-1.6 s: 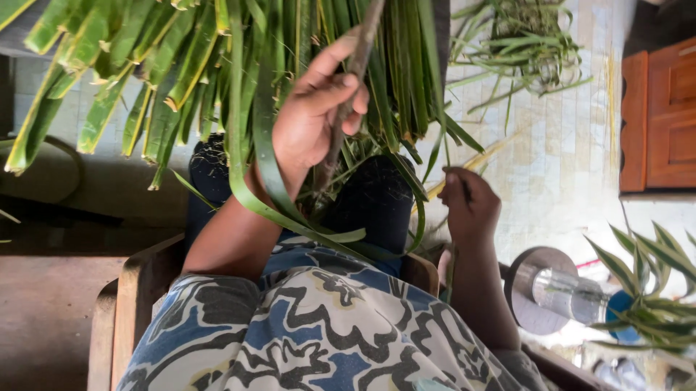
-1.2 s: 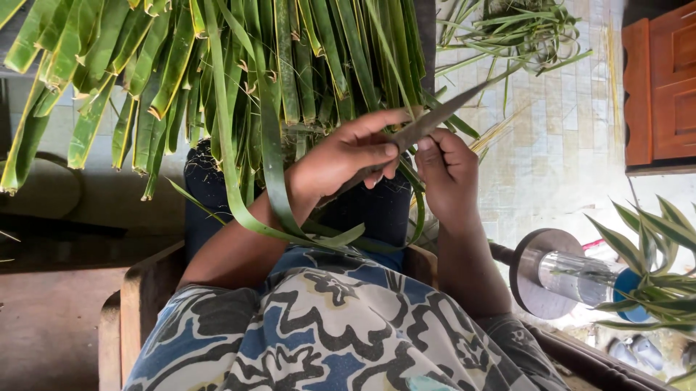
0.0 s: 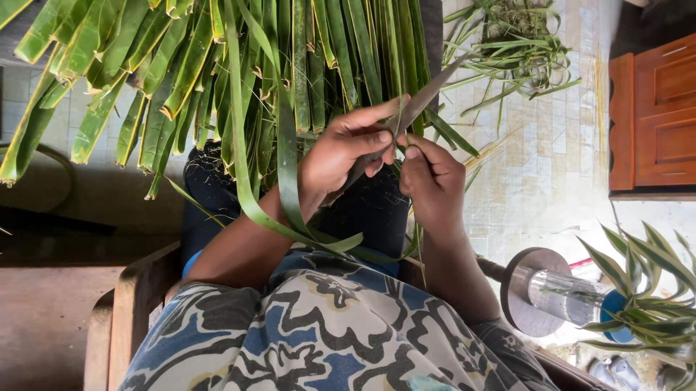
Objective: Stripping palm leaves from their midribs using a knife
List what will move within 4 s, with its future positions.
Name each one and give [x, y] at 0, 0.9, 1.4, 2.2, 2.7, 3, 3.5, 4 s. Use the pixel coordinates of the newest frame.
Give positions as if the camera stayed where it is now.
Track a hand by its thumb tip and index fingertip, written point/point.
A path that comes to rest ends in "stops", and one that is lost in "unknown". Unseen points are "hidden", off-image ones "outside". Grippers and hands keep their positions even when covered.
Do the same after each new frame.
long knife with dark handle: [396, 128] [377, 118] [354, 118] [309, 86] [305, 78] [324, 97] [314, 83] [385, 154]
thin palm leaflet midrib: [405, 130] [388, 122] [371, 122] [351, 100] [350, 111] [365, 113] [370, 118] [393, 116]
left hand: [391, 139]/[401, 101] [370, 126]/[377, 79] [352, 123]/[361, 83] [308, 94]/[303, 46] [304, 86]/[300, 41] [322, 98]/[319, 59] [313, 89]/[307, 47] [378, 159]/[395, 116]
right hand: [415, 149]/[401, 140] [401, 159]/[393, 132] [387, 161]/[375, 134] [401, 163]/[393, 132] [406, 175]/[399, 147] [407, 160]/[397, 150] [418, 172]/[412, 156] [417, 150]/[413, 141]

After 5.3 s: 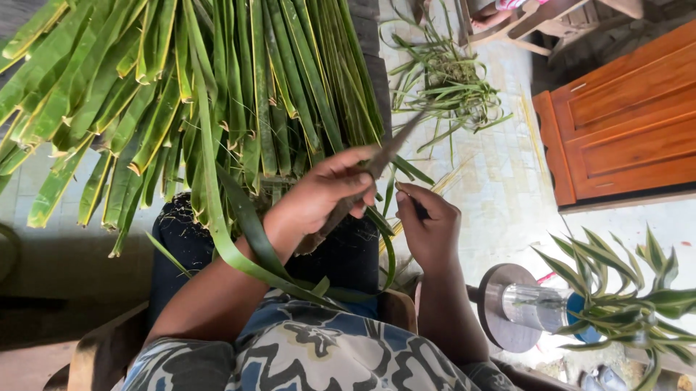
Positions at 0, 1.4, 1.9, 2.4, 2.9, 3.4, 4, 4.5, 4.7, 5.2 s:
long knife with dark handle: [370, 173] [413, 181] [376, 167] [343, 157] [339, 150] [340, 159] [332, 153] [320, 145] [293, 126] [349, 186]
thin palm leaflet midrib: [394, 179] [434, 200] [391, 157] [361, 139] [357, 135] [362, 143] [364, 159] [361, 158] [355, 150] [366, 155]
left hand: [366, 179]/[380, 147] [410, 184]/[431, 152] [374, 172]/[392, 136] [340, 162]/[360, 126] [335, 153]/[352, 118] [337, 163]/[354, 126] [330, 156]/[342, 116] [319, 147]/[328, 105] [297, 129]/[304, 86] [348, 188]/[367, 144]
right hand: [401, 195]/[398, 187] [437, 219]/[430, 200] [399, 170]/[388, 163] [366, 147]/[359, 143] [364, 149]/[355, 143] [370, 163]/[366, 147] [377, 179]/[368, 171] [380, 183]/[369, 174] [378, 179]/[367, 171] [372, 164]/[358, 157]

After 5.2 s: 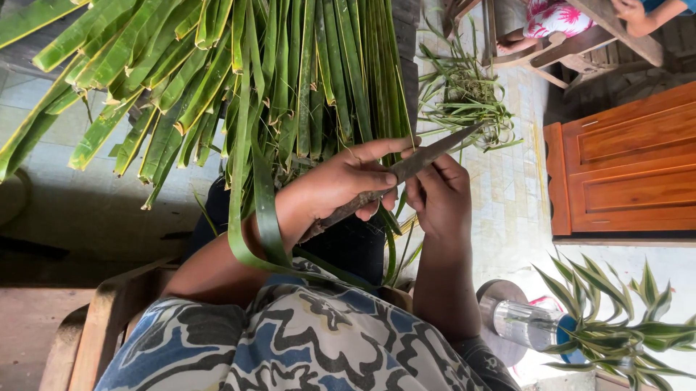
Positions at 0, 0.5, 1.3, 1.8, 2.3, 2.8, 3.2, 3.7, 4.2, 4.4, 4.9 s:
long knife with dark handle: [394, 176] [387, 164] [392, 175] [370, 145] [389, 174] [376, 165] [376, 157] [378, 175] [381, 175] [369, 158] [368, 159]
thin palm leaflet midrib: [413, 150] [407, 143] [411, 148] [402, 149] [408, 150] [400, 134] [394, 139] [389, 140] [389, 139] [383, 139] [378, 130]
left hand: [393, 178]/[416, 140] [384, 171]/[407, 133] [386, 181]/[412, 141] [364, 153]/[385, 108] [383, 175]/[406, 137] [378, 166]/[396, 125] [377, 162]/[395, 124] [377, 177]/[397, 144] [377, 172]/[397, 140] [368, 162]/[386, 127] [365, 166]/[384, 132]
right hand: [417, 159]/[405, 151] [419, 164]/[414, 153] [421, 167]/[410, 158] [417, 174]/[405, 166] [412, 164]/[408, 155] [409, 169]/[401, 166] [399, 175]/[394, 170] [404, 169]/[399, 167] [406, 174]/[404, 163] [405, 178]/[401, 169] [405, 181]/[394, 173]

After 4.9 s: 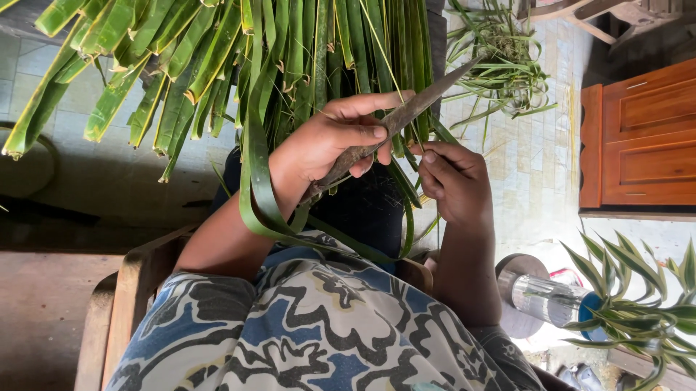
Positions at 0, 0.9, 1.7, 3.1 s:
long knife with dark handle: [387, 126] [338, 72] [412, 157] [446, 163]
thin palm leaflet midrib: [399, 92] [406, 88] [424, 118] [472, 130]
left hand: [383, 134]/[406, 94] [343, 80]/[356, 39] [405, 163]/[431, 121] [446, 168]/[471, 146]
right hand: [428, 151]/[415, 142] [438, 169]/[431, 159] [435, 147]/[431, 144] [454, 171]/[457, 160]

